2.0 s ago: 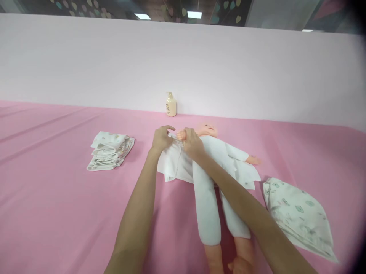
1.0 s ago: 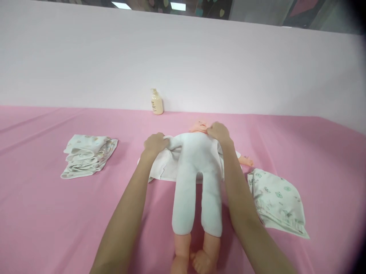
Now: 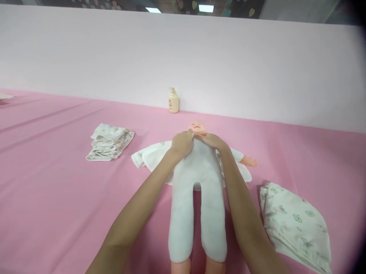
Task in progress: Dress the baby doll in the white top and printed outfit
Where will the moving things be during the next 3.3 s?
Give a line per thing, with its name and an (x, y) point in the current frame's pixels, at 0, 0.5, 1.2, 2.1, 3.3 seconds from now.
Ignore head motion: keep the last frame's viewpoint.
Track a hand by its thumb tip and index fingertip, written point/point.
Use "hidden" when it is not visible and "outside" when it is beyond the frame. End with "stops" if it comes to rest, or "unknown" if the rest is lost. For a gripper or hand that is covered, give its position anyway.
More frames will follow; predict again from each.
baby doll with white cloth body: (198, 167) (199, 168) (197, 169) (198, 167) (194, 175)
white long-sleeved baby top: (165, 156) (179, 162) (174, 157) (170, 164) (180, 154)
left hand: (191, 137)/(190, 137) (199, 134)/(201, 134) (176, 133)/(176, 141) (182, 156)/(176, 155) (219, 143)/(219, 130)
right hand: (195, 134)/(195, 137) (199, 135)/(199, 138) (195, 134)/(197, 138) (212, 142)/(220, 146) (246, 121)/(242, 120)

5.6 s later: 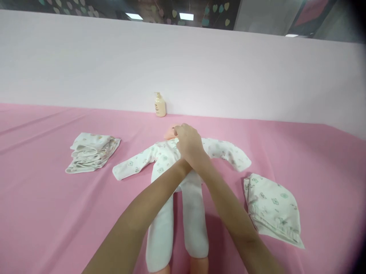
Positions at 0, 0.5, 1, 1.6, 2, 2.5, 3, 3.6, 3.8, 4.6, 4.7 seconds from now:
white long-sleeved baby top: (173, 157) (171, 163) (178, 170) (178, 164) (179, 165) (178, 164) (177, 166) (175, 165) (174, 165) (179, 163) (179, 162)
right hand: (184, 138)/(176, 137) (186, 145)/(170, 139) (171, 161)/(148, 159) (207, 144)/(201, 143) (201, 143)/(198, 144) (177, 136)/(182, 144) (174, 142)/(175, 147) (181, 142)/(186, 139) (180, 140)/(183, 138) (201, 159)/(199, 154) (199, 155)/(198, 150)

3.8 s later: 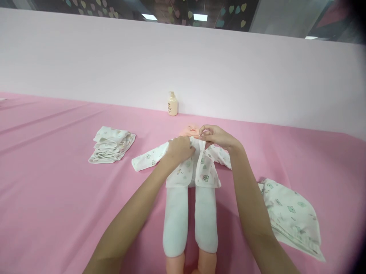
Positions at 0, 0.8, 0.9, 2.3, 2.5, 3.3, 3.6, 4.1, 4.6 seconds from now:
white long-sleeved baby top: (190, 163) (192, 161) (192, 161) (192, 154) stops
printed baby pants: (290, 215) (290, 215) (290, 215) (290, 215) (290, 215) hidden hidden hidden (193, 214)
left hand: (191, 147)/(189, 148) (168, 153)/(174, 140) (168, 151)/(174, 139) unknown
right hand: (199, 139)/(201, 137) (213, 159)/(212, 154) (212, 155)/(210, 150) (274, 238)/(272, 217) (274, 238)/(272, 218) unknown

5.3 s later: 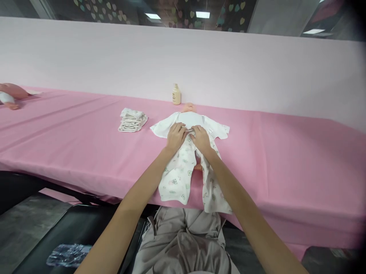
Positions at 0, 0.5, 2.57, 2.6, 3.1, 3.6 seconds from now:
printed baby pants: (189, 164) (190, 162) (200, 156) stops

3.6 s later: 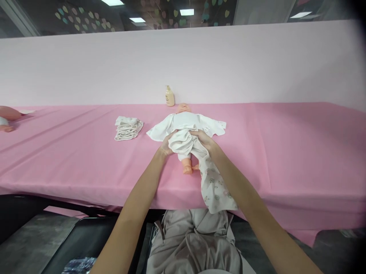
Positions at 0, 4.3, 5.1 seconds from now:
baby doll with white cloth body: (186, 125) (181, 121) (177, 120)
right hand: (186, 133)/(183, 131) (188, 117)/(185, 115) (179, 127)/(169, 106)

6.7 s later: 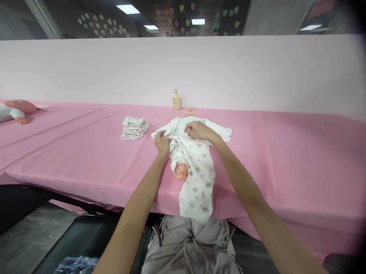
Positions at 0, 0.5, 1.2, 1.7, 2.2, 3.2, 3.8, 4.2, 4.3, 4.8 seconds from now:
printed baby pants: (196, 167) (197, 169) (189, 161) (190, 155) (187, 150) (182, 149) (183, 148) stops
left hand: (167, 138)/(166, 131) (185, 136)/(187, 137) (187, 143)/(187, 140) (184, 138)/(187, 137) (183, 137)/(186, 136) (177, 131)/(182, 132) (176, 130)/(181, 132) (185, 142)/(187, 136) (183, 141)/(186, 135) (183, 139)/(187, 138)
right hand: (191, 135)/(184, 135) (191, 140)/(188, 139) (189, 129)/(186, 128) (186, 128)/(185, 130) (186, 131)/(183, 130) (184, 143)/(181, 136) (184, 143)/(181, 135) (188, 134)/(182, 129) (188, 133)/(182, 129) (189, 138)/(183, 131)

